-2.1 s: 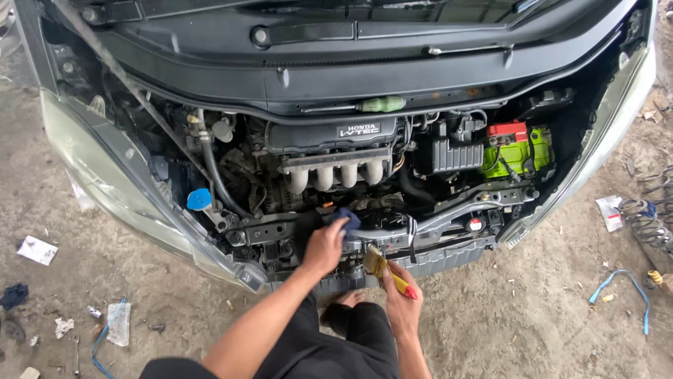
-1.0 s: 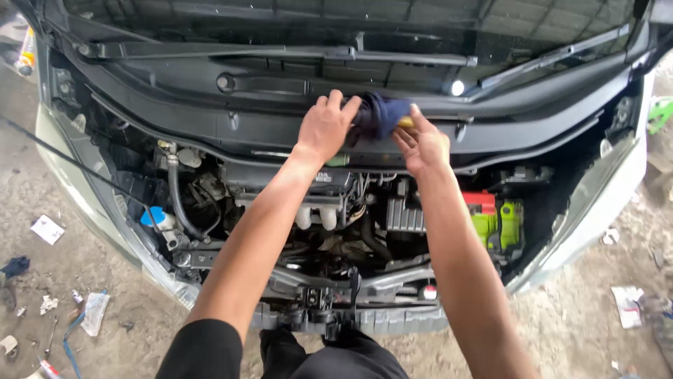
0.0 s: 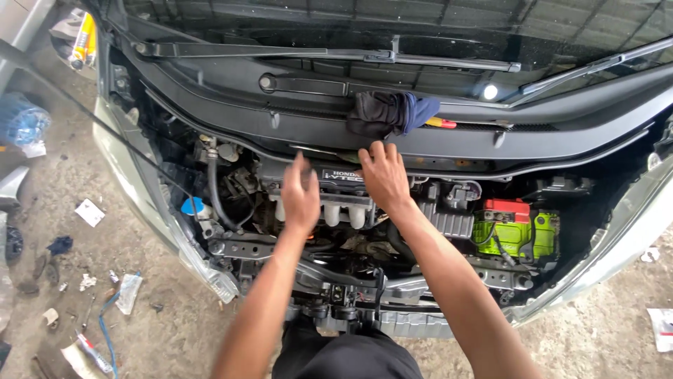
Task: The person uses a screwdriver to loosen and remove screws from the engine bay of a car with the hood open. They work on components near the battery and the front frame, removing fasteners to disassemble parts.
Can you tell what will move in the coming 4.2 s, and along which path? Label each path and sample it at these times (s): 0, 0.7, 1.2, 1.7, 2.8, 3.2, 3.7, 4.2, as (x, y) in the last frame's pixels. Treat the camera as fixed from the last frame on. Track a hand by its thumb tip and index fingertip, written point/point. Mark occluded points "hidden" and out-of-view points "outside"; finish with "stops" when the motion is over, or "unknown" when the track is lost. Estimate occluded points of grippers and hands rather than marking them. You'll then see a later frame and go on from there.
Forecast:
green-handled screwdriver: (344, 156) (339, 160) (400, 243) (400, 220) (398, 210) stops
left hand: (313, 173)/(301, 155) (318, 146)/(325, 157) (402, 212)/(398, 216) (391, 201)/(397, 189) stops
right hand: (360, 173)/(364, 154) (363, 175)/(364, 158) (393, 259)/(406, 244) (396, 228)/(408, 221) (404, 199)/(407, 208) (396, 199)/(404, 207) (406, 200)/(408, 211) (409, 196)/(411, 210)

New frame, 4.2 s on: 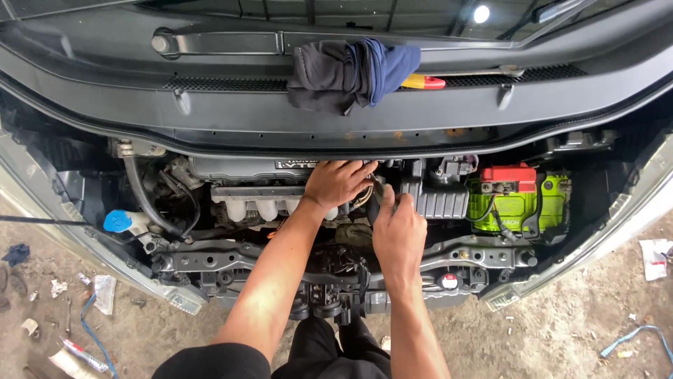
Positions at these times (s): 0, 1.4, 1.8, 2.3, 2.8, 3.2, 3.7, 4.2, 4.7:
green-handled screwdriver: (376, 192) (390, 215) (394, 209) (391, 199) (390, 197) (392, 197) (394, 199) (395, 199) (419, 224)
left hand: (370, 183)/(375, 164) (377, 185)/(386, 165) (381, 180)/(384, 164) (375, 175)/(379, 164) (375, 175)/(377, 165) (374, 176)/(378, 164) (374, 177)/(378, 163) (378, 177)/(381, 164) (409, 185)/(413, 173)
right hand: (383, 190)/(388, 205) (396, 238)/(398, 223) (397, 223)/(401, 214) (383, 215)/(397, 211) (391, 206)/(400, 207) (395, 206)/(398, 211) (380, 217)/(410, 209) (390, 212)/(406, 207) (422, 241)/(424, 230)

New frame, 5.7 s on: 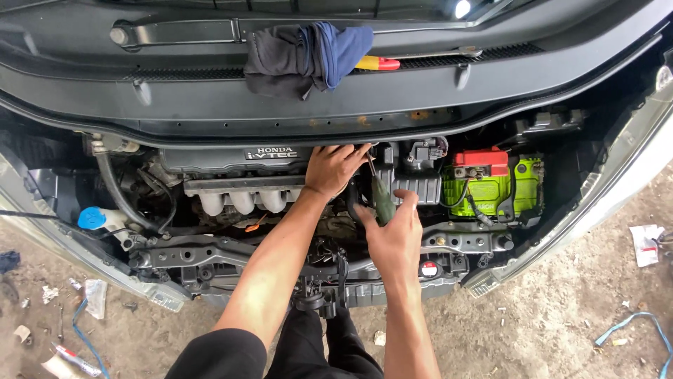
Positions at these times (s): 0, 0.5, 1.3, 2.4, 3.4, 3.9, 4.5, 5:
green-handled screwdriver: (377, 186) (378, 186) (369, 188) (402, 196) (416, 181) (417, 178) (406, 201) (378, 203)
left hand: (364, 158)/(370, 146) (364, 159)/(370, 147) (365, 160)/(368, 145) (379, 169)/(386, 151) (405, 156)/(395, 142) (403, 156)/(395, 143) (389, 180)/(384, 164) (372, 186)/(366, 172)
right hand: (360, 212)/(396, 195) (371, 208)/(393, 196) (356, 208)/(386, 193) (395, 214)/(399, 203) (417, 193)/(432, 184) (428, 184)/(423, 190) (412, 217)/(416, 199) (381, 220)/(388, 202)

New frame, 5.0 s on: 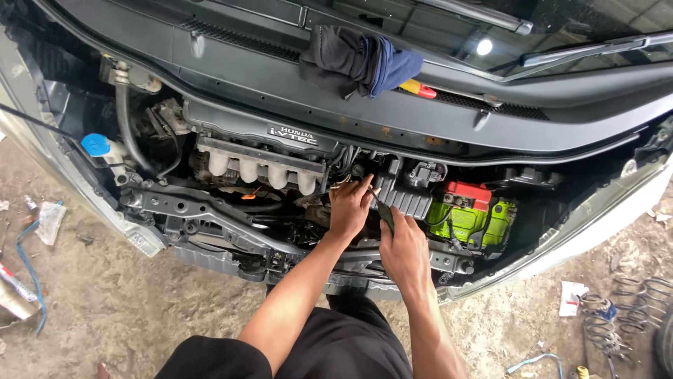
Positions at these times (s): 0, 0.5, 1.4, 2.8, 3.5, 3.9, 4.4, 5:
green-handled screwdriver: (381, 207) (373, 166) (368, 164) (388, 222) (435, 211) (445, 205) (448, 201) (449, 208)
left hand: (374, 190)/(372, 177) (369, 175)/(370, 166) (360, 174)/(364, 171) (383, 201)/(389, 187) (414, 180)/(419, 171) (415, 180)/(422, 169) (420, 180)/(425, 166) (424, 179)/(430, 165)
right hand: (380, 223)/(388, 209) (369, 163)/(384, 168) (364, 163)/(377, 157) (386, 235)/(394, 219) (432, 221)/(444, 212) (439, 207)/(457, 212) (457, 196)/(457, 211) (439, 227)/(457, 214)

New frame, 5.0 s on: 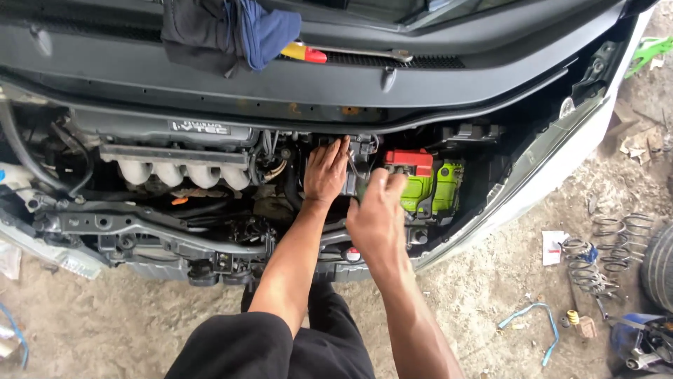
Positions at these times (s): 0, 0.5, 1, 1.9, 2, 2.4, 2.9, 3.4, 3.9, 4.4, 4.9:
green-handled screwdriver: (360, 181) (366, 178) (362, 175) (378, 167) (375, 164) (382, 156) (380, 169) (401, 177) (424, 145) (423, 145) (420, 140)
left hand: (348, 152)/(350, 136) (348, 156)/(350, 139) (346, 154)/(349, 137) (357, 146)/(353, 133) (356, 147)/(356, 135) (358, 145)/(356, 136) (359, 145)/(357, 137) (359, 147)/(359, 135) (377, 147)/(385, 133) (386, 134)/(386, 126) (389, 128)/(387, 132)
right hand: (351, 203)/(370, 185) (363, 198)/(379, 181) (362, 189)/(374, 182) (377, 174)/(382, 170) (373, 175)/(380, 170) (381, 146)/(392, 160) (373, 193)/(396, 174) (408, 189)/(410, 185) (427, 155)/(428, 142) (426, 155)/(427, 143) (420, 153)/(424, 146)

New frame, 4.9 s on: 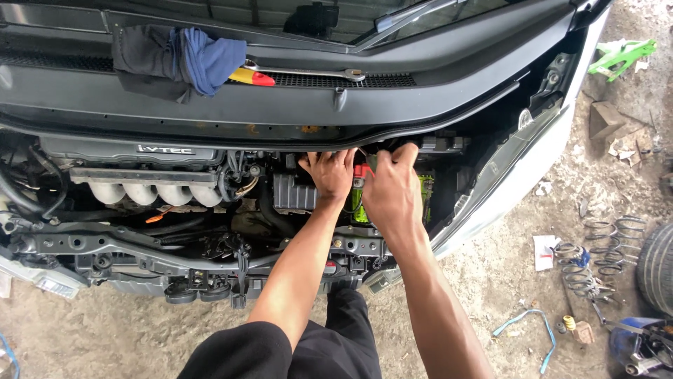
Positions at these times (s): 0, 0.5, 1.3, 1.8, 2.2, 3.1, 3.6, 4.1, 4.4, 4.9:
green-handled screwdriver: (371, 159) (370, 152) (364, 160) (408, 177) (411, 169) (406, 146) (407, 148) (406, 151) (406, 156) (429, 214)
left hand: (352, 144)/(351, 148) (345, 141)/(350, 153) (347, 137)/(342, 151) (386, 151)/(381, 142) (389, 146)/(386, 140) (384, 141)/(381, 141) (375, 140)/(372, 145) (377, 140)/(370, 144) (386, 139)/(377, 143) (426, 179)/(410, 178)
right hand: (371, 171)/(377, 164) (367, 160)/(382, 147) (357, 167)/(370, 158) (408, 187)/(417, 181) (409, 177)/(415, 172) (404, 144)/(420, 139) (413, 139)/(431, 139) (403, 151)/(425, 143) (413, 151)/(426, 155) (427, 239)/(439, 221)

